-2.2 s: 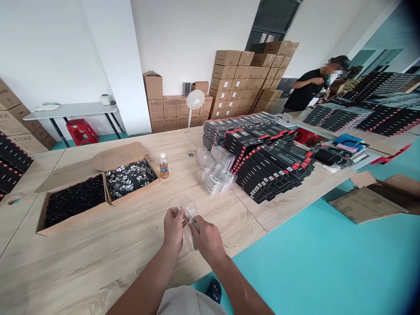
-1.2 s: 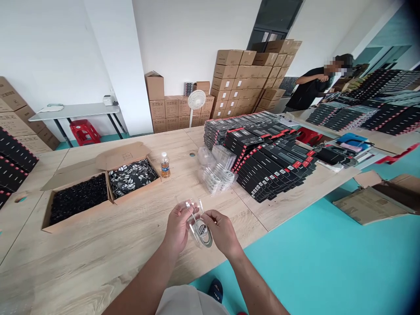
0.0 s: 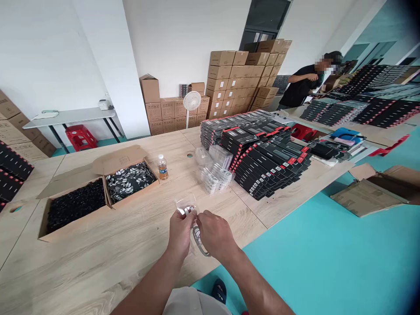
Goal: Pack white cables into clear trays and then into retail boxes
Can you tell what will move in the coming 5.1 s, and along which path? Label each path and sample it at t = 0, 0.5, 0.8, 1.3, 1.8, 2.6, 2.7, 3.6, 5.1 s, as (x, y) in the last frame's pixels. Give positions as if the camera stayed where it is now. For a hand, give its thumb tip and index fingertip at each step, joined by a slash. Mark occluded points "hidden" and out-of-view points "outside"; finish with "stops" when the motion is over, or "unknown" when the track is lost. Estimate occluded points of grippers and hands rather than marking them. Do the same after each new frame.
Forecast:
clear plastic tray: (192, 223) (189, 225) (190, 223) (191, 230) (195, 245) (199, 255) (199, 252) (205, 248) (203, 239)
coiled white cable: (196, 233) (189, 230) (190, 224) (190, 230) (195, 252) (200, 265) (199, 263) (204, 259) (204, 244)
left hand: (198, 209)/(195, 211) (183, 205)/(179, 210) (184, 202)/(181, 208) (190, 206)/(185, 212) (197, 229)/(195, 229) (205, 246)/(201, 244) (206, 245)/(201, 237) (214, 248)/(213, 251) (207, 225)/(207, 216)
right hand: (201, 219)/(200, 227) (195, 240)/(191, 233) (198, 238)/(196, 236) (189, 243)/(191, 243) (198, 243)/(189, 223) (202, 256)/(197, 237) (205, 250)/(200, 242) (219, 241)/(220, 257) (213, 215)/(209, 211)

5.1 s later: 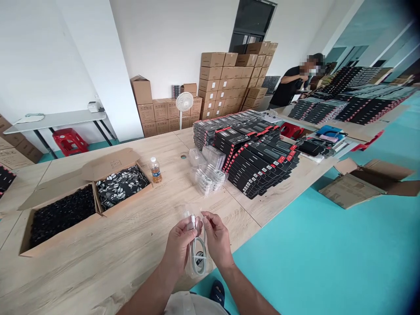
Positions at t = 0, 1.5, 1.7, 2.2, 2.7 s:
clear plastic tray: (196, 244) (191, 241) (190, 238) (178, 225) (182, 223)
coiled white cable: (198, 249) (192, 243) (192, 241) (179, 227) (183, 225)
left hand: (200, 229)/(200, 220) (188, 222)/(190, 217) (186, 219)/(189, 215) (174, 208)/(177, 203) (182, 213)/(177, 203)
right hand: (206, 218)/(202, 214) (193, 225)/(186, 212) (192, 224)/(185, 210) (186, 220)/(183, 204) (186, 235)/(183, 212)

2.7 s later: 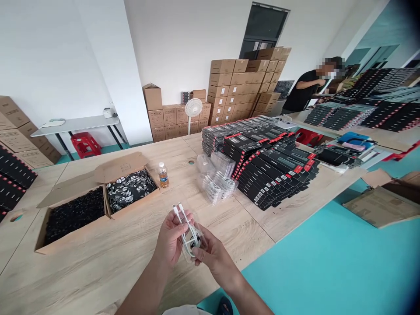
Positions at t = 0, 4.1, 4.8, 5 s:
clear plastic tray: (188, 234) (199, 202) stops
coiled white cable: (189, 235) (199, 204) stops

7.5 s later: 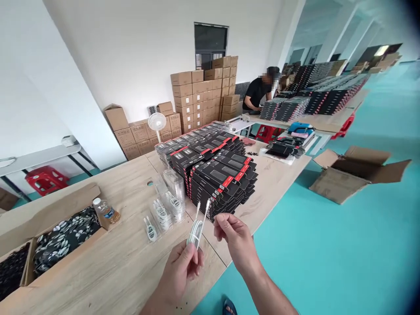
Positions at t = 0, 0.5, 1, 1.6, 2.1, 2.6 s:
coiled white cable: (196, 231) (179, 244) (168, 232) (177, 242) (174, 239) (172, 244)
left hand: (194, 241)/(195, 263) (164, 241)/(159, 266) (159, 231)/(157, 250) (171, 237)/(169, 259) (166, 243)/(170, 259) (167, 246)/(177, 256)
right hand: (217, 215)/(214, 224) (178, 227)/(185, 238) (179, 223)/(178, 218) (179, 231)/(177, 236) (181, 227)/(182, 217) (171, 231)/(168, 229)

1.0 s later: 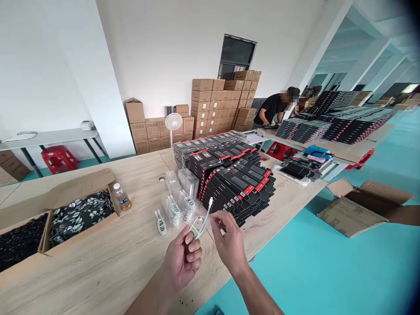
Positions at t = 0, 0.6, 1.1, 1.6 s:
coiled white cable: (198, 227) (204, 237) (200, 234) (197, 239)
left hand: (189, 224)/(187, 241) (197, 232)/(194, 252) (193, 237)/(196, 252) (193, 240)/(201, 251)
right hand: (211, 220)/(208, 215) (209, 227)/(206, 231) (210, 224)/(207, 215) (199, 226)/(193, 224)

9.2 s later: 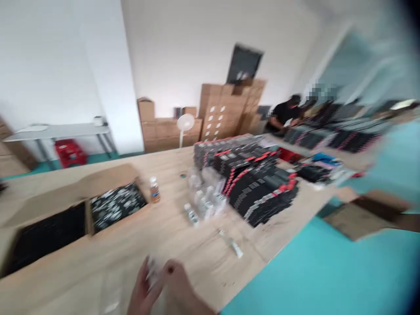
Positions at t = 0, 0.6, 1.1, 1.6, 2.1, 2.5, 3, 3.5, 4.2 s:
clear plastic tray: (152, 275) (143, 297) stops
clear plastic tray: (155, 275) (168, 273) stops
round black and white label: hidden hidden hidden hidden hidden (159, 240) (137, 295) (122, 307) outside
round black and white label: hidden hidden hidden hidden hidden (160, 241) (140, 294) (142, 300) outside
round black and white label: hidden hidden hidden hidden hidden (163, 240) hidden hidden (164, 289)
left hand: (158, 267)/(153, 255) (129, 280)/(122, 265) (131, 206)/(129, 205) (122, 204)/(120, 203) (123, 198)/(123, 199) (157, 234)/(156, 237) (139, 291)/(137, 295) (124, 303)/(126, 304) outside
right hand: (168, 258)/(171, 264) (178, 265)/(177, 262) unknown

